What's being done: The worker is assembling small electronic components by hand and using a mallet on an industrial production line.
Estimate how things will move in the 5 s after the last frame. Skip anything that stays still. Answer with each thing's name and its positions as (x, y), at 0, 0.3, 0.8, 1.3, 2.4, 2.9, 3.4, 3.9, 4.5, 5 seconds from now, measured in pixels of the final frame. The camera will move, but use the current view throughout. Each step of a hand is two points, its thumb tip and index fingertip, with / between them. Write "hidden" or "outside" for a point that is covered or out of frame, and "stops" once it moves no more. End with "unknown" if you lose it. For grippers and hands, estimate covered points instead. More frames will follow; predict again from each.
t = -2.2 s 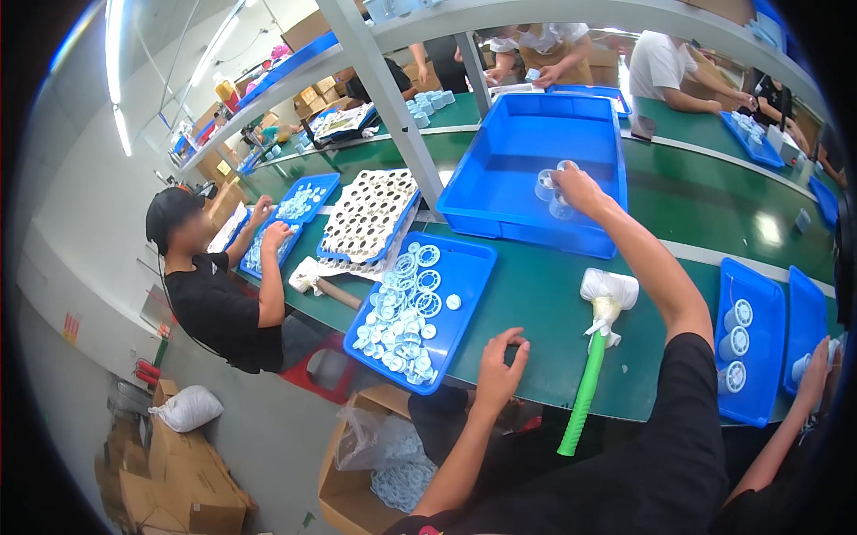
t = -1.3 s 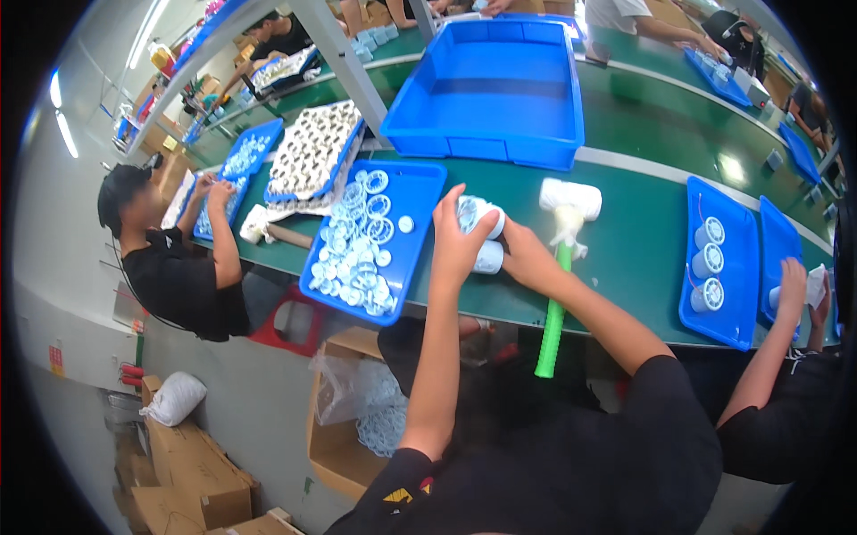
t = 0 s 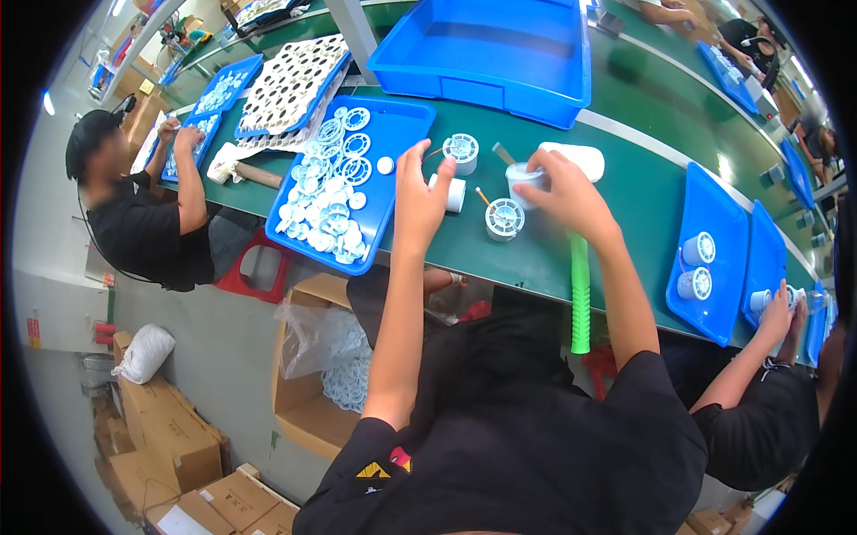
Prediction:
pale blue cylindrical motor housing with wire: (454, 195) (459, 205) (464, 211) (464, 213) (455, 213) stops
pale blue cylindrical motor housing with wire: (503, 219) (503, 219) (503, 219) (503, 219) (503, 219) (502, 221) (519, 224) (527, 226) stops
left hand: (449, 159)/(427, 142) (472, 205)/(447, 179) (482, 228)/(453, 184) (485, 223)/(454, 191) (488, 233)/(462, 199) (501, 238)/(499, 227) (502, 267)/(500, 254) (487, 259)/(482, 241) (531, 215)/(518, 176) (503, 181)/(492, 153)
right hand: (518, 198)/(527, 181) (545, 200)/(553, 168) (591, 207)/(610, 184) (477, 183)/(479, 178) (534, 228)/(513, 198) (516, 244)/(500, 203) (517, 245)/(523, 203) (514, 181)/(534, 152) (514, 157)/(515, 153) (531, 141)/(540, 127)

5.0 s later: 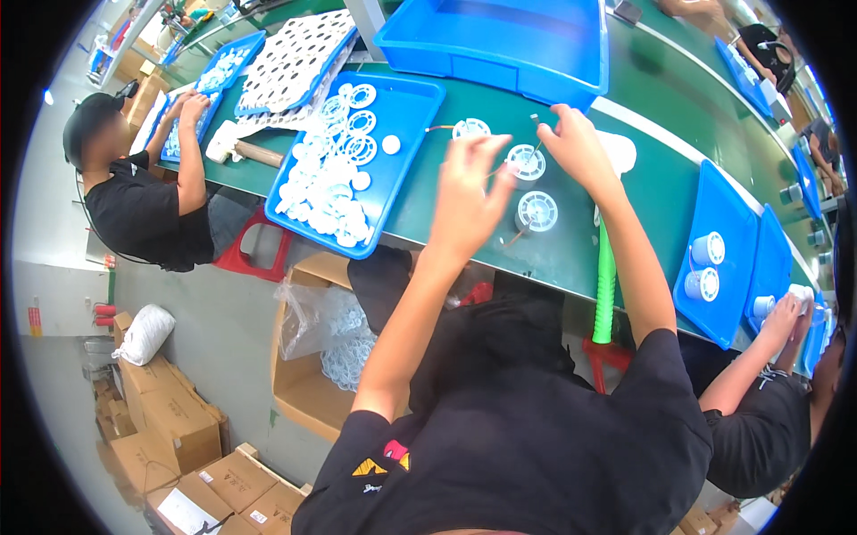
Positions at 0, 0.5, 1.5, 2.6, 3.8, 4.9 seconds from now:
pale blue slotted plastic ring: hidden hidden hidden hidden (404, 139) (467, 199)
left hand: (513, 167)/(502, 138) (457, 120)/(456, 124) (430, 142)/(443, 147) (486, 214)/(454, 179) (487, 219)/(439, 177) (482, 224)/(443, 179)
right hand: (542, 126)/(552, 112) (473, 154)/(472, 140) (482, 154)/(479, 139) (470, 210)/(467, 197) (404, 160)/(402, 127) (466, 222)/(467, 180)

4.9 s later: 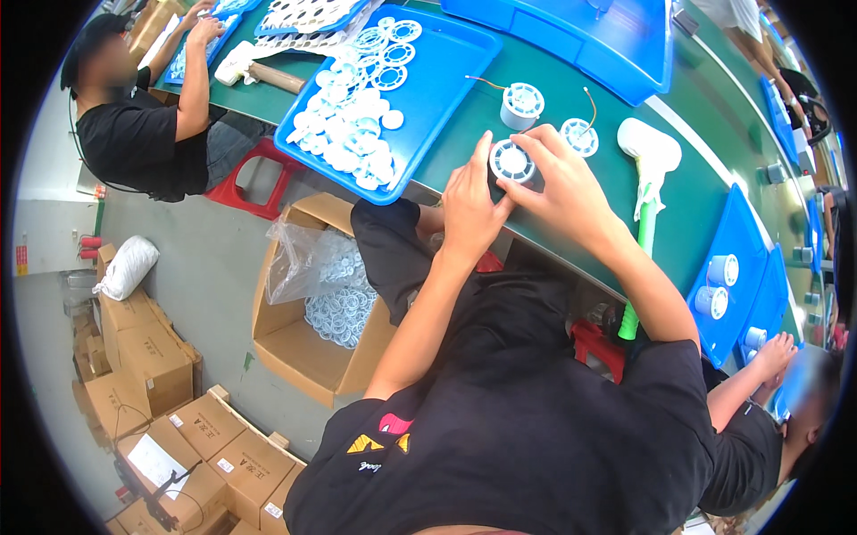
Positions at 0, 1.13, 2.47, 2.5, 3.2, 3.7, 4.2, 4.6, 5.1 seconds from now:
pale blue cylindrical motor housing with wire: (510, 165) (492, 156) (502, 151) (502, 150) (502, 153) (500, 156) (503, 157) (499, 164) (507, 161)
green-handled mallet with white wrapped head: (648, 214) (650, 213) (603, 202) (602, 202) (598, 200) (590, 210) (582, 193) (560, 204) (643, 202)
pale blue slotted plastic ring: (512, 160) (494, 151) (503, 146) (504, 145) (506, 148) (503, 152) (507, 154) stops
left hand: (515, 190)/(487, 134) (514, 174)/(480, 132) (513, 171)/(470, 119) (514, 170)/(472, 119) (520, 172)/(474, 117) (515, 177)/(472, 120) (514, 178)/(477, 122) (511, 179)/(468, 121) (521, 185)/(494, 145)
right hand: (506, 185)/(515, 140) (644, 207)/(668, 183) (600, 188)/(571, 185) (605, 188)/(576, 181) (618, 172)/(573, 187) (605, 167)/(570, 195) (585, 156)/(563, 183) (551, 165)/(541, 200) (633, 202)/(650, 185)

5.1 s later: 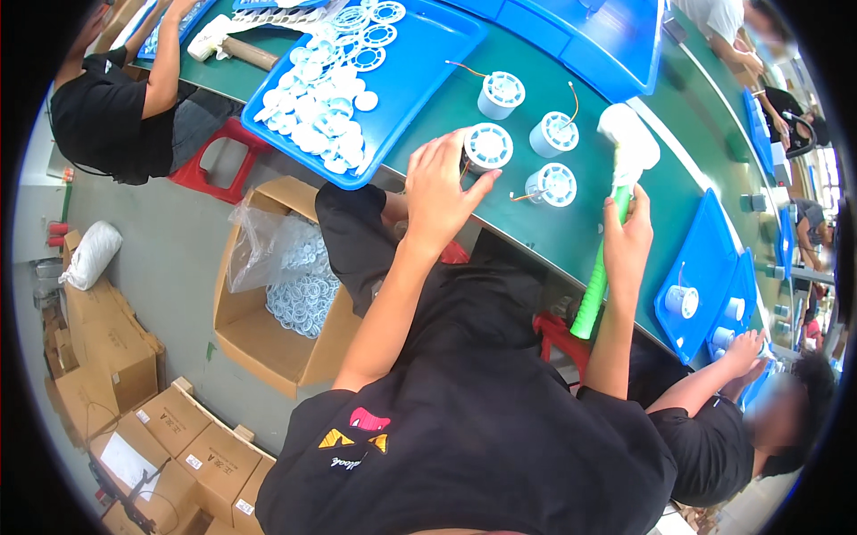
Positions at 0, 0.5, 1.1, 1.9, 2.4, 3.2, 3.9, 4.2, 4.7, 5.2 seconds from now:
pale blue cylindrical motor housing with wire: (486, 150) (613, 218) (652, 220) stops
pale blue cylindrical motor housing with wire: (550, 186) (550, 186) (556, 182) (519, 176) (494, 172) (503, 172) (498, 175) stops
pale blue slotted plastic ring: (489, 146) (618, 216) (660, 220) stops
pale blue slotted plastic ring: hidden hidden hidden hidden hidden (392, 32) (482, 100) (500, 174) stops
left hand: (498, 175)/(473, 133) (595, 250)/(598, 182) (571, 214)/(545, 157) (504, 195)/(485, 155) (510, 195)/(487, 146) (513, 196)/(497, 147) (517, 201)/(486, 147) (500, 206)/(475, 143) (495, 210)/(476, 142) (512, 207)/(481, 147)
right hand: (610, 200)/(627, 184) (579, 226)/(632, 179) (666, 220)/(694, 226) (365, 100)/(362, 93) (502, 157)/(495, 153) (403, 49)/(404, 32) (485, 129)/(480, 61) (516, 204)/(506, 137) (512, 204)/(499, 147) (512, 205)/(497, 150)

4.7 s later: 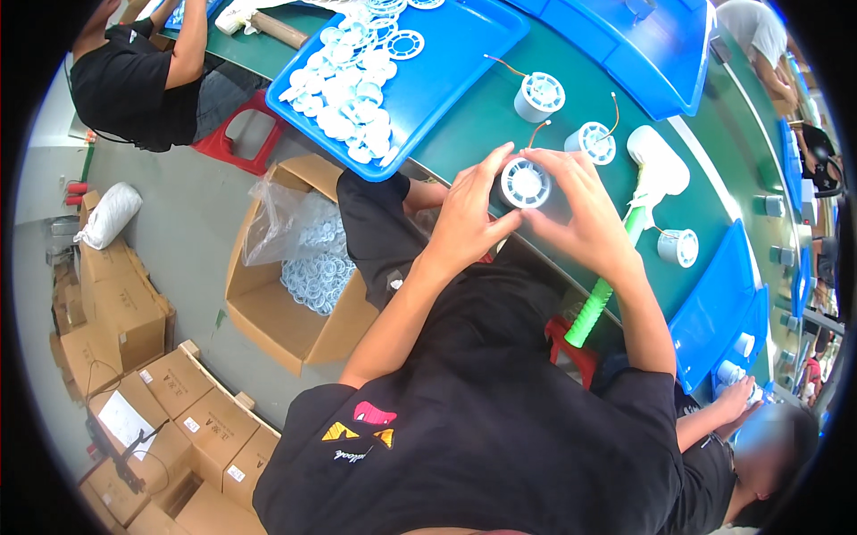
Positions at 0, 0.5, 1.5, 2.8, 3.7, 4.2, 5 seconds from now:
pale blue cylindrical motor housing with wire: (522, 185) (525, 186) (521, 184) (526, 181) (525, 180) (527, 184) (543, 197)
green-handled mallet with white wrapped head: (637, 217) (637, 217) (642, 221) (629, 243) (627, 226) (629, 205) (647, 212)
pale blue slotted plastic ring: (525, 182) (527, 184) (522, 183) (528, 180) (528, 179) (529, 183) (551, 174)
left hand: (519, 216)/(507, 144) (537, 214)/(512, 150) (536, 213)/(514, 154) (540, 207)/(506, 140) (542, 200)/(498, 135) (536, 207)/(499, 135) (549, 201)/(535, 173)
right hand: (537, 213)/(530, 153) (537, 215)/(528, 156) (633, 218)/(669, 197) (601, 230)/(606, 206) (597, 221)/(605, 198) (601, 204)/(605, 173) (647, 209)/(678, 188)

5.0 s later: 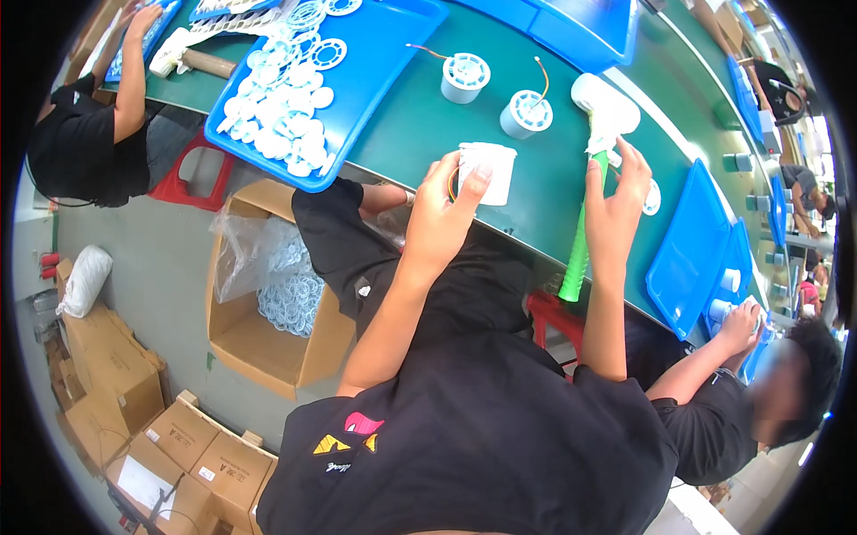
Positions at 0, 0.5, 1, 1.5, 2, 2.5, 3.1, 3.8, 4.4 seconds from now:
pale blue cylindrical motor housing with wire: (485, 174) (577, 184) (633, 184) (651, 184) (654, 211) stops
pale blue cylindrical motor housing with wire: (526, 115) (526, 115) (523, 124) (516, 148) (494, 163) (487, 165) (479, 167) (489, 166) (488, 163)
pale blue slotted plastic ring: (487, 148) (588, 162) (634, 183) (649, 198) (662, 211) stops
small white round cap: hidden hidden (634, 183) (649, 198) (662, 211) stops
left hand: (491, 175)/(474, 152) (581, 225)/(558, 158) (538, 149)/(516, 94) (525, 171)/(517, 125) (510, 187)/(486, 135) (522, 197)/(505, 154) (500, 188)/(469, 145) stops
right hand: (596, 164)/(624, 137) (606, 189)/(581, 155) (616, 196)/(649, 158) (641, 173)/(670, 160) (565, 151)/(567, 145) (339, 116)/(322, 103) (483, 148)/(482, 146) (457, 121)/(462, 104) (349, 41)/(348, 27)

